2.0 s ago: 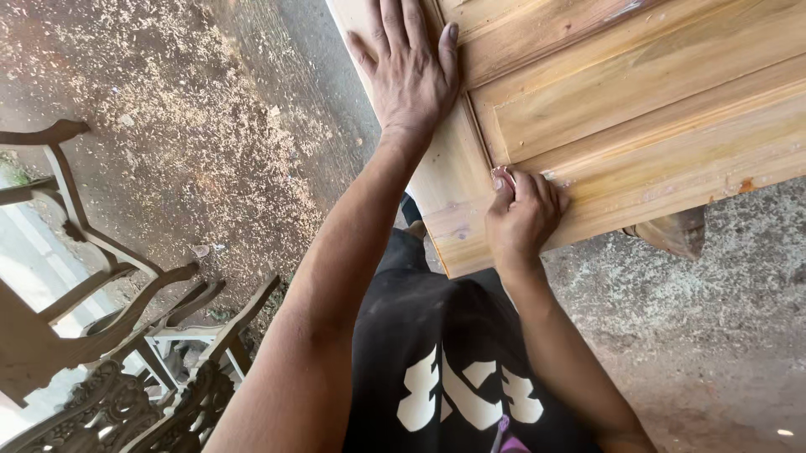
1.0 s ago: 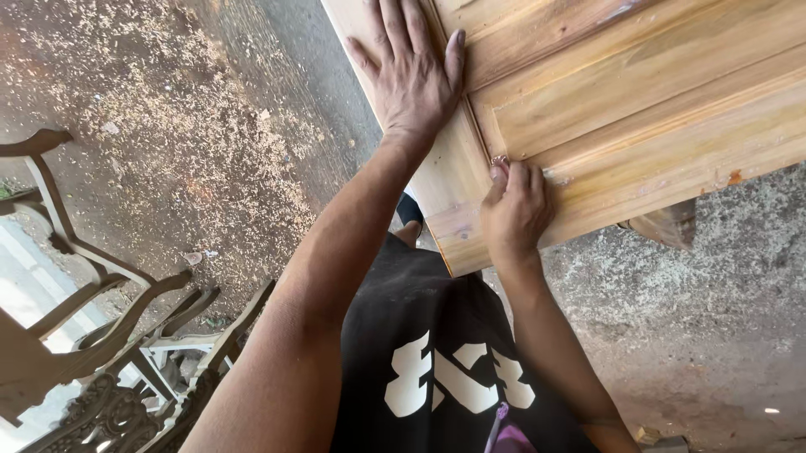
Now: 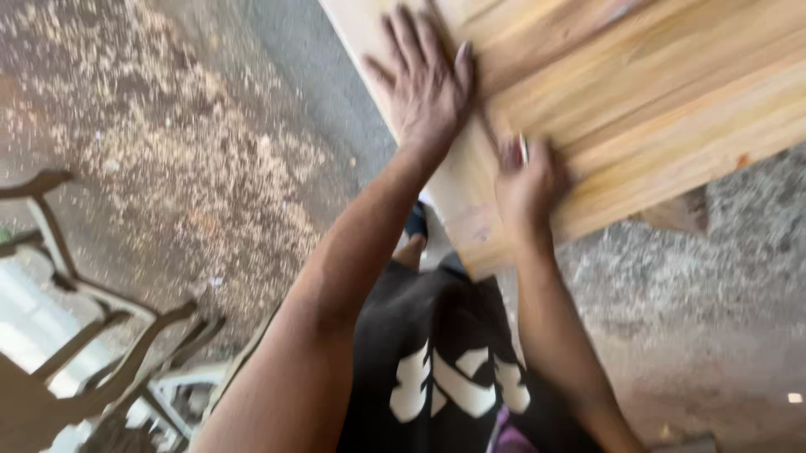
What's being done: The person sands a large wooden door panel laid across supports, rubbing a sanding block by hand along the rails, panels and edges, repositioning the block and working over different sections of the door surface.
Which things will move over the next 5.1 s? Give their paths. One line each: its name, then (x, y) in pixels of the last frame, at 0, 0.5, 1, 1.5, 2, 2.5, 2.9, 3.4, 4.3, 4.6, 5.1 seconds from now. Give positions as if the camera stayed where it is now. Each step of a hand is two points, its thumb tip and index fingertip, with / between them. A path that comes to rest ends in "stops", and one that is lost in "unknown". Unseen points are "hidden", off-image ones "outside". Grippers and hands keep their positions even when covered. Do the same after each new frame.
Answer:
folded red and white sandpaper: (520, 148) (504, 110) (522, 153) (539, 187) (550, 193) (542, 195) (522, 153) (505, 132) (495, 99) (495, 103) (498, 114)
left hand: (467, 51)/(417, 16) (465, 42)/(413, 4) (469, 43)/(416, 4) (469, 44)/(416, 7) (465, 43)/(412, 8) (467, 45)/(417, 7) (466, 47)/(418, 11) (463, 45)/(407, 5) (454, 40)/(409, 2) (453, 49)/(410, 19) (451, 43)/(408, 10)
right hand: (503, 135)/(514, 136) (500, 111)/(510, 117) (507, 104)/(516, 117) (535, 186)/(545, 185) (546, 181)/(554, 182) (545, 179)/(550, 183) (509, 142)/(525, 150) (497, 138)/(510, 142) (493, 109)/(505, 116) (500, 117)/(511, 119) (491, 106)/(505, 111)

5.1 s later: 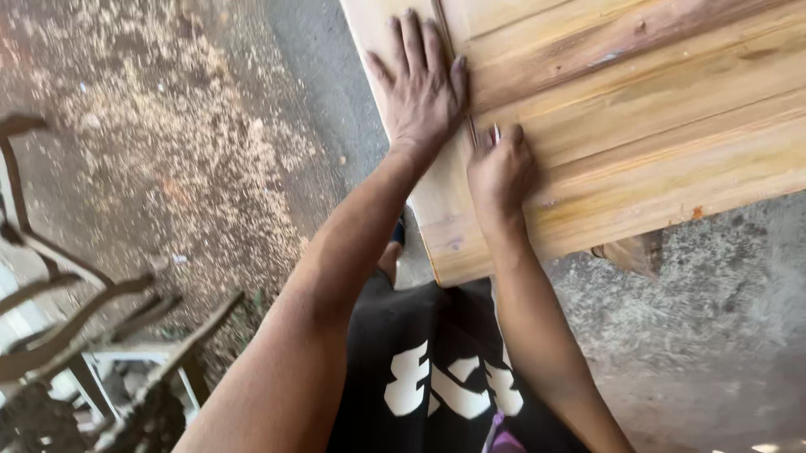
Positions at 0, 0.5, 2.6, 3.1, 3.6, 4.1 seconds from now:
folded red and white sandpaper: (492, 135) (566, 73) hidden (494, 144) (589, 157) (634, 131)
left hand: (460, 60)/(424, 22) (435, 82)/(377, 62) (437, 82)/(380, 66) unknown
right hand: (487, 127)/(499, 133) (553, 78)/(559, 67) (486, 147)/(488, 140) (497, 160)/(499, 159) (583, 152)/(586, 147) (610, 137)/(618, 133)

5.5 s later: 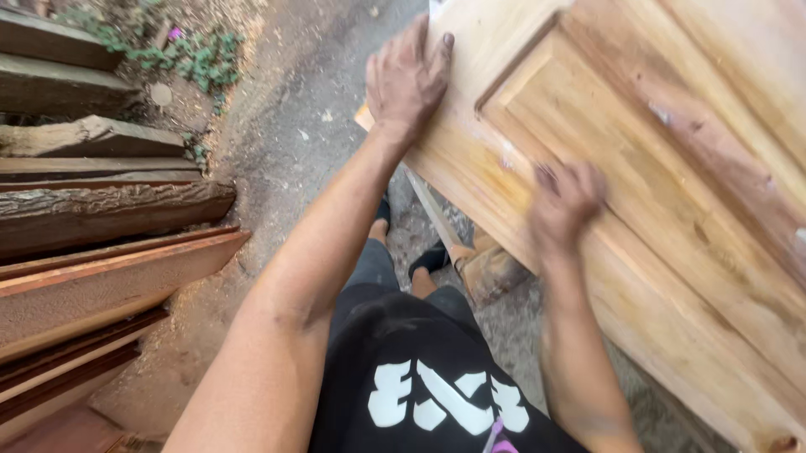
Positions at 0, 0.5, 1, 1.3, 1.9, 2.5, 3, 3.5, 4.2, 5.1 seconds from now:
folded red and white sandpaper: (544, 174) (510, 140) (531, 165) (516, 154) (469, 128) (477, 131) (737, 390) (532, 348) (557, 347) (523, 371)
left hand: (449, 43)/(425, 19) (451, 43)/(422, 25) (460, 40)/(411, 32) (463, 43)/(415, 33) (455, 43)/(404, 26) (438, 36)/(392, 22) (463, 61)/(434, 16) (518, 349)/(532, 314) (538, 337)/(542, 324) (514, 331)/(519, 304)
right hand: (528, 158)/(531, 155) (521, 155)/(526, 155) (532, 168)/(532, 166) (515, 151)/(517, 149) (492, 152)/(498, 137) (504, 160)/(501, 152) (728, 385)/(720, 378) (546, 344)/(546, 334) (524, 377)/(566, 346) (528, 420)/(557, 401)

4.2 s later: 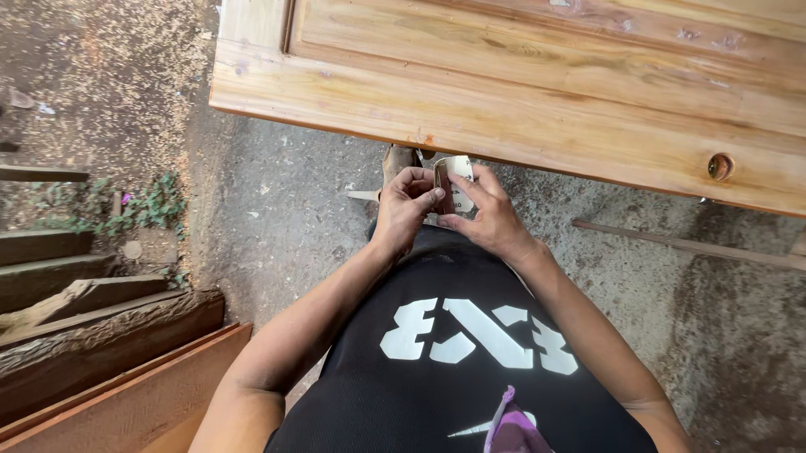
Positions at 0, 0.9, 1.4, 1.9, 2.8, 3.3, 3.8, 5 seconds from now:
folded red and white sandpaper: (452, 182) (450, 226) (476, 212) (396, 138) (621, 181) (568, 128) (477, 90) (380, 16)
left hand: (439, 190)/(436, 178) (431, 206)/(423, 185) (456, 197)/(451, 179) (334, 66)/(300, 37) (344, 68)/(311, 42) (338, 69)/(308, 50) (321, 72)/(294, 48) (319, 77)/(286, 53)
right hand: (442, 220)/(450, 172) (470, 254)/(473, 217) (495, 224)/(496, 207) (402, 161)/(405, 139) (545, 172)/(558, 153) (547, 130)/(547, 117) (472, 113)/(458, 101) (398, 32)/(396, 7)

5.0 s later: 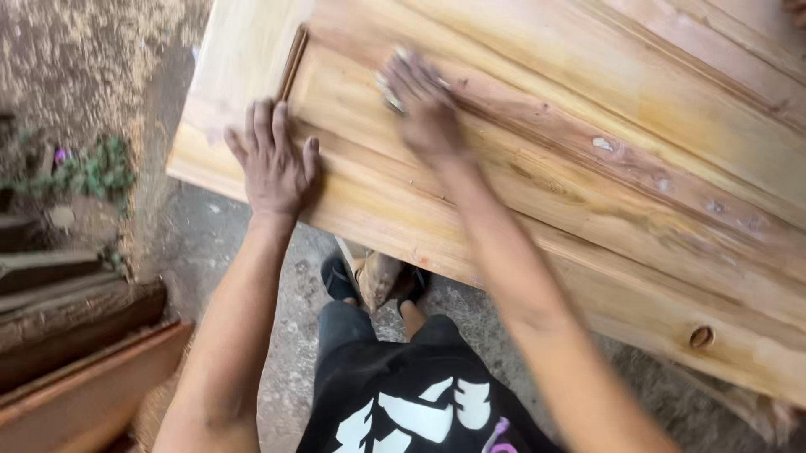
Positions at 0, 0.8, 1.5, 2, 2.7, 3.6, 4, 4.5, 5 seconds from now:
folded red and white sandpaper: (401, 81) (673, 185) (491, 85) (459, 77) (501, 105) (587, 130) (435, 72) (518, 93) (711, 222)
left hand: (314, 140)/(278, 102) (324, 142)/(287, 108) (329, 142)/(291, 103) (332, 141)/(294, 102) (317, 145)/(281, 108) (320, 131)/(279, 91) (319, 133)/(279, 94) (317, 142)/(275, 101) (318, 143)/(279, 105)
right hand: (418, 104)/(421, 76) (609, 161)/(616, 146) (469, 96)/(479, 69) (431, 83)/(433, 59) (486, 101)/(502, 77) (563, 132)/(567, 112) (454, 100)/(454, 85) (503, 100)/(514, 89) (675, 216)/(678, 197)

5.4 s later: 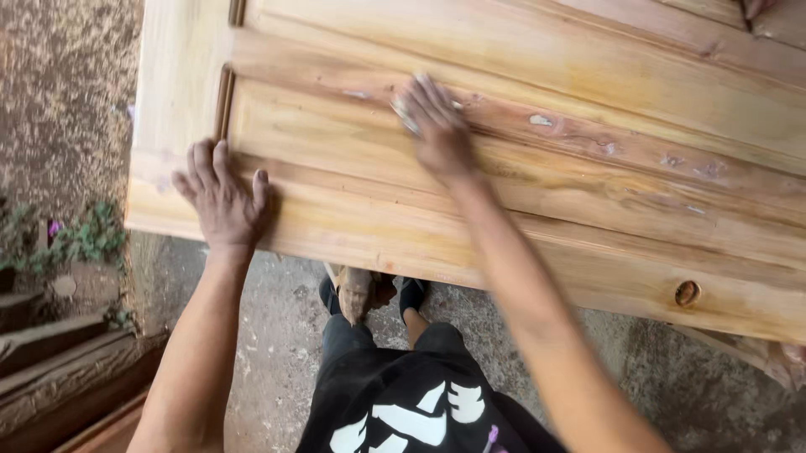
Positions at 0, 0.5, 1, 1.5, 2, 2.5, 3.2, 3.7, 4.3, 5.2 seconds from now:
folded red and white sandpaper: (416, 103) (420, 89) (524, 80) (659, 132) (708, 108) (599, 113) (452, 70) (480, 60) (648, 103) (503, 118)
left hand: (263, 171)/(221, 144) (262, 167)/(219, 142) (287, 158)/(244, 135) (358, 157)/(308, 132) (356, 157)/(307, 135) (358, 162)/(309, 138) (353, 167)/(307, 143) (357, 170)/(309, 144) (356, 172)/(310, 148) (350, 166)/(304, 143)
right hand: (447, 122)/(443, 98) (427, 105)/(435, 83) (506, 104)/(507, 83) (625, 136)/(623, 118) (639, 127)/(640, 103) (558, 116)/(565, 93) (471, 106)/(469, 79) (496, 77)/(480, 59) (567, 123)/(576, 86) (531, 140)/(521, 124)

